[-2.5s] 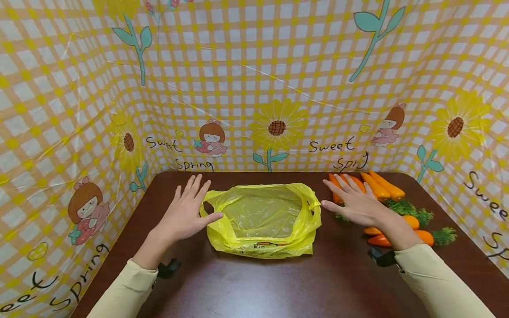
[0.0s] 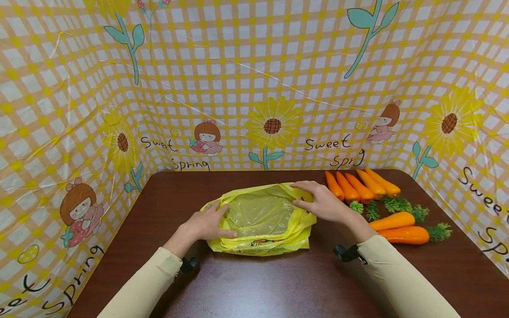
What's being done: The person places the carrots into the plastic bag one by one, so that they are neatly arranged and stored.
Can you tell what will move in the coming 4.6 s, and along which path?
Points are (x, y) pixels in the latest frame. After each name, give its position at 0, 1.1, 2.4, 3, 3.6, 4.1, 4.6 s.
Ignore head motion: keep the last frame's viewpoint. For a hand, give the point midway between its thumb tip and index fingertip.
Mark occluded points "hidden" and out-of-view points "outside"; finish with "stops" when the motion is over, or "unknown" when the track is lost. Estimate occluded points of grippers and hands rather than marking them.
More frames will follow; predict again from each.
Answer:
right hand: (304, 193) (349, 186) (403, 201) (412, 210) (417, 217) (416, 223) (422, 225)

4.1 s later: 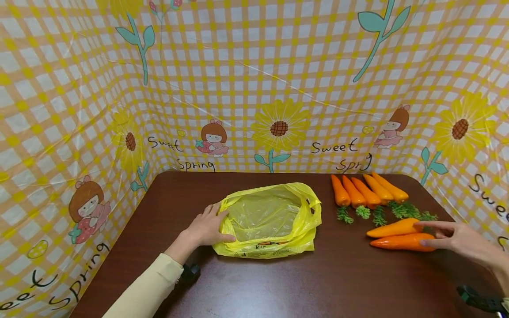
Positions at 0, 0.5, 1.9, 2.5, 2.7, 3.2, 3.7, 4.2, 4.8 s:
dark orange carrot: (407, 242) (407, 243) (407, 247) (407, 246) (407, 245) (405, 241) (400, 232) (385, 219) (352, 203)
right hand: (425, 230) (431, 232) (430, 242) (430, 240) (431, 239) (430, 235) (427, 226) (410, 214) (375, 201)

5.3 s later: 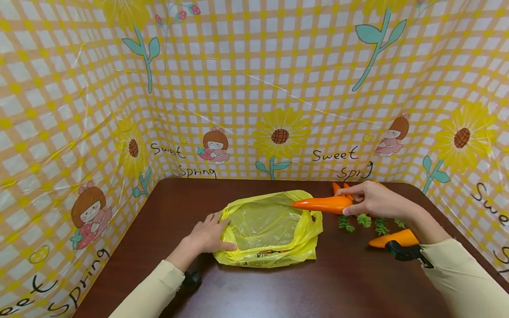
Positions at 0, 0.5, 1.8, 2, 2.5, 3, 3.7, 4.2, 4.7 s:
dark orange carrot: (324, 205) (304, 201) (265, 200) (261, 203) (263, 207) stops
right hand: (350, 203) (328, 200) (290, 199) (287, 202) (287, 204) (288, 205) stops

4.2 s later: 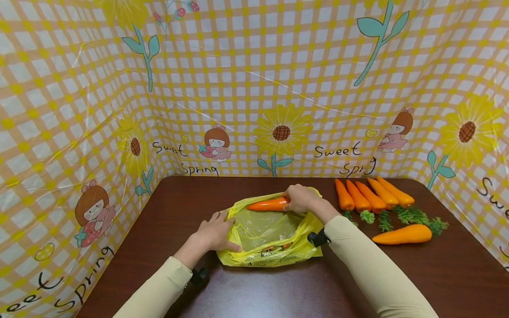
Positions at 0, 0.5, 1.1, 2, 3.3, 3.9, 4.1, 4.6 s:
right hand: (295, 203) (294, 202) (290, 202) (298, 205) (349, 199) (372, 197) (380, 197) (397, 203)

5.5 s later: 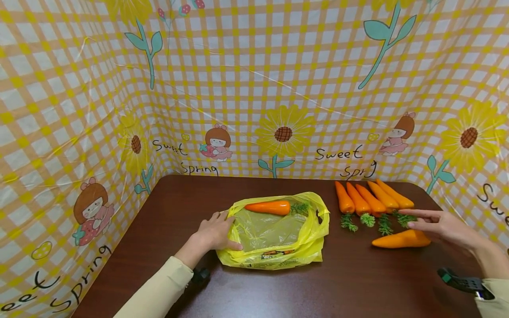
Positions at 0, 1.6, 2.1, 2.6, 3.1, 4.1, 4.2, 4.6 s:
light orange carrot: (403, 239) hidden hidden (402, 240) (401, 239) (397, 227) (396, 226) (390, 219)

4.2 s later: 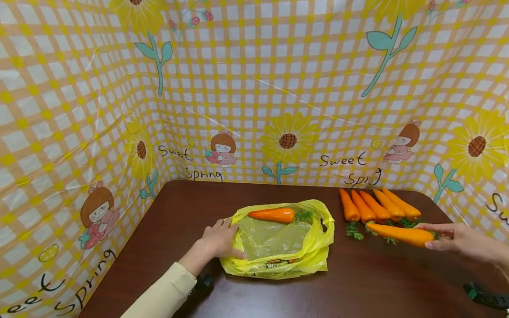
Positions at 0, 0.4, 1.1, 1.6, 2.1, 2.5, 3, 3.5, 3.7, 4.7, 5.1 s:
light orange carrot: (403, 234) (397, 227) (376, 217) (361, 213) (343, 209) (326, 208) (306, 208) (289, 211) (284, 212) (269, 216) (269, 221)
right hand: (426, 230) (424, 223) (405, 213) (388, 210) (370, 206) (355, 205) (333, 205) (320, 207) (313, 209) (296, 214) (294, 219)

